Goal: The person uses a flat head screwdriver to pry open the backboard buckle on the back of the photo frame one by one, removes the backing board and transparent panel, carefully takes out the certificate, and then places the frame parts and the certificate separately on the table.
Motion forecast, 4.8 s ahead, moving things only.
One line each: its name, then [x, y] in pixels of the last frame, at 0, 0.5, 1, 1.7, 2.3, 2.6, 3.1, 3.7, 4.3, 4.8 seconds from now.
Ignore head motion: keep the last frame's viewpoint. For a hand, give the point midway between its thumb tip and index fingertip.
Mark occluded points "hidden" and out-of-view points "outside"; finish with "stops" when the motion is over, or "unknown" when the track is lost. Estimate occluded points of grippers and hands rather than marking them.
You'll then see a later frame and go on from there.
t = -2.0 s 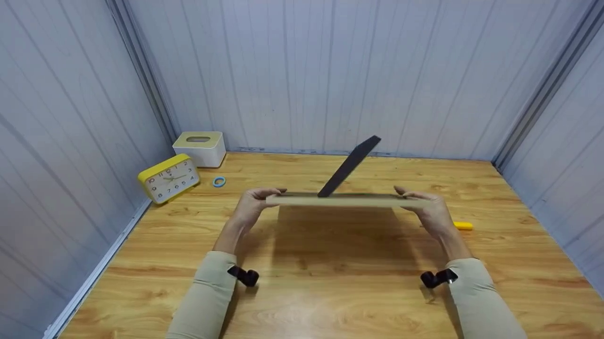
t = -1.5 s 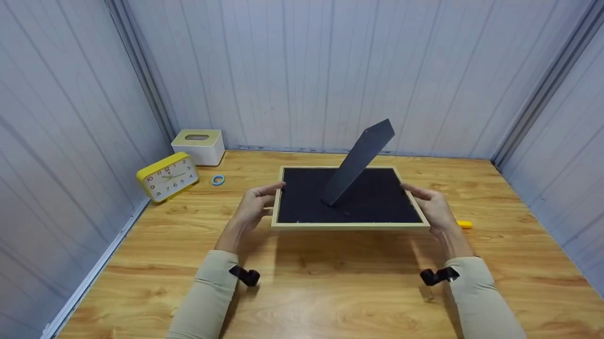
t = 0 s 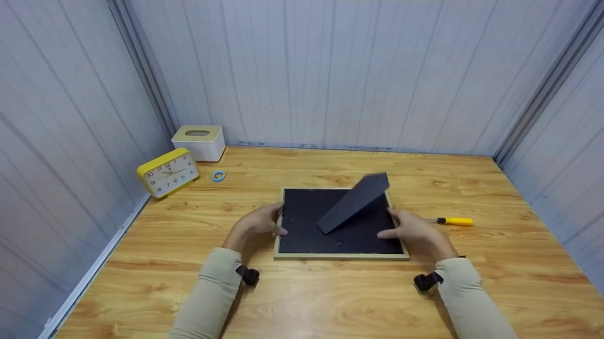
yellow-handled flat head screwdriver: [448, 221] [448, 221] [448, 221] [448, 221] [450, 220] [448, 221] [455, 193] [430, 191] [368, 196] [316, 206]
right hand: [379, 218] [380, 218] [389, 211] [444, 206] [450, 219] [451, 219] [458, 196] [432, 193] [370, 197] [317, 207]

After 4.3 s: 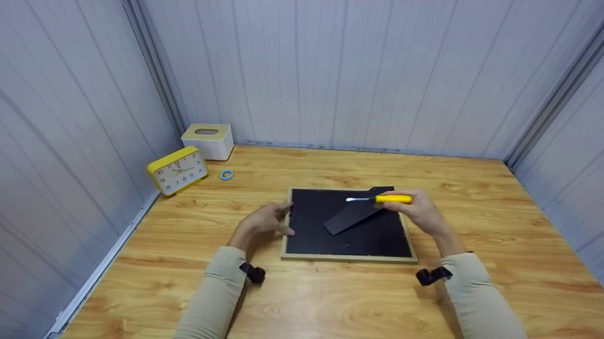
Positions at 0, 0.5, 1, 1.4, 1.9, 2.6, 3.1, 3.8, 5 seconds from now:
yellow-handled flat head screwdriver: [379, 199] [325, 208] [319, 209] [315, 210] [313, 210] [293, 195] [298, 201] [305, 209] [383, 220]
right hand: [379, 199] [325, 208] [317, 209] [314, 210] [311, 210] [289, 205] [279, 197] [309, 210] [373, 216]

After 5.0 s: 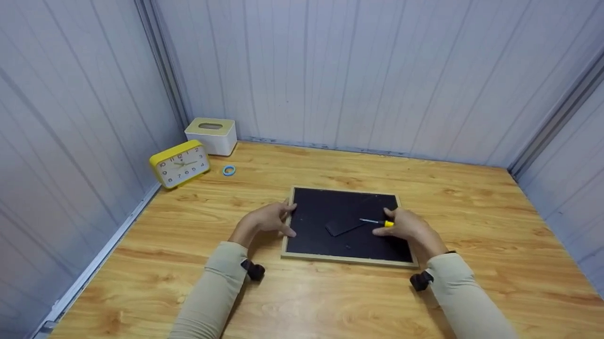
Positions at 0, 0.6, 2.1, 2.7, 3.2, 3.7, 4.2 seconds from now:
wooden photo frame with black backing: [346, 225] [348, 228] [351, 234] [348, 243] [368, 246] [377, 245] [377, 244]
yellow-handled flat head screwdriver: [385, 223] [386, 219] [396, 238] [395, 225] [399, 213] stops
left hand: [294, 218] [296, 227] [306, 202] [305, 225] [320, 249] [330, 255] [329, 255]
right hand: [375, 218] [376, 213] [390, 233] [390, 229] [394, 218] [398, 214] [392, 212]

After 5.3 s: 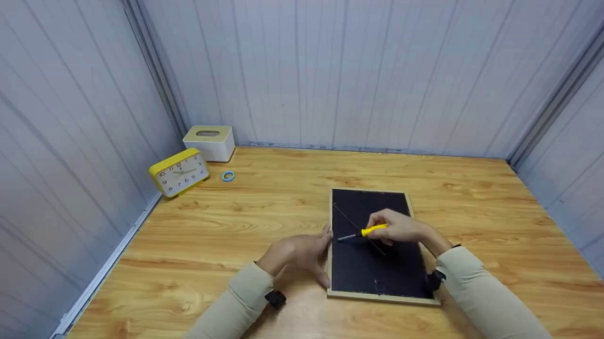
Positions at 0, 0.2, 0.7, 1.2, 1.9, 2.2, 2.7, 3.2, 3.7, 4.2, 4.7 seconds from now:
yellow-handled flat head screwdriver: [363, 233] [362, 236] [362, 240] [357, 235] [355, 232] [356, 233] [357, 235] [347, 229] [339, 222] [354, 197] [357, 205]
right hand: [366, 234] [365, 239] [365, 244] [358, 237] [351, 235] [353, 236] [352, 235] [340, 233] [338, 230] [348, 201] [353, 206]

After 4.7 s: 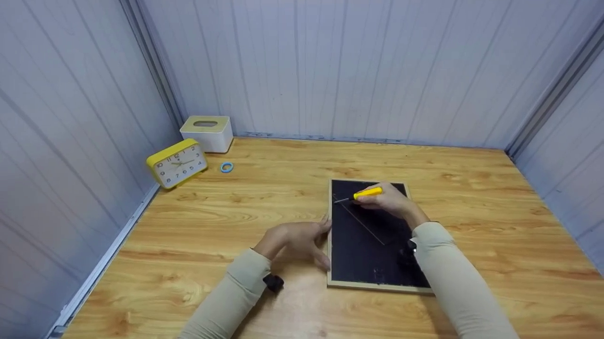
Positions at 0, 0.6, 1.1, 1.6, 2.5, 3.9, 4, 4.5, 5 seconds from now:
yellow-handled flat head screwdriver: [357, 196] [355, 195] [358, 195] [358, 196] [356, 195] [343, 184] [341, 184] [333, 182] [353, 197]
left hand: [329, 239] [335, 211] [330, 208] stops
right hand: [353, 197] [355, 192] [358, 195] [359, 196] [356, 195] [336, 188] [336, 188] [330, 187] [351, 199]

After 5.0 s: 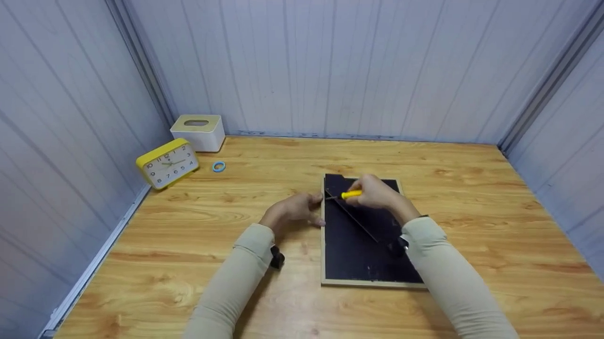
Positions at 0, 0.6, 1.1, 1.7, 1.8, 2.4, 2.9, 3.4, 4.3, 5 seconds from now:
wooden photo frame with black backing: [369, 230] [369, 230] [368, 231] [366, 228] [367, 228] [372, 228] [374, 229] [375, 220] [378, 218] [380, 217]
yellow-handled flat head screwdriver: [345, 195] [354, 217] [356, 226] [392, 249] [394, 246] [414, 209] [387, 230] [395, 216] [399, 212] [401, 212]
left hand: [322, 207] [322, 184] [330, 182] [324, 186] [323, 186] [309, 224] [324, 190] [322, 199] [317, 213] [319, 214]
right hand: [343, 197] [353, 218] [359, 225] [391, 255] [393, 255] [417, 233] [387, 249] [400, 239] [404, 234] [406, 231]

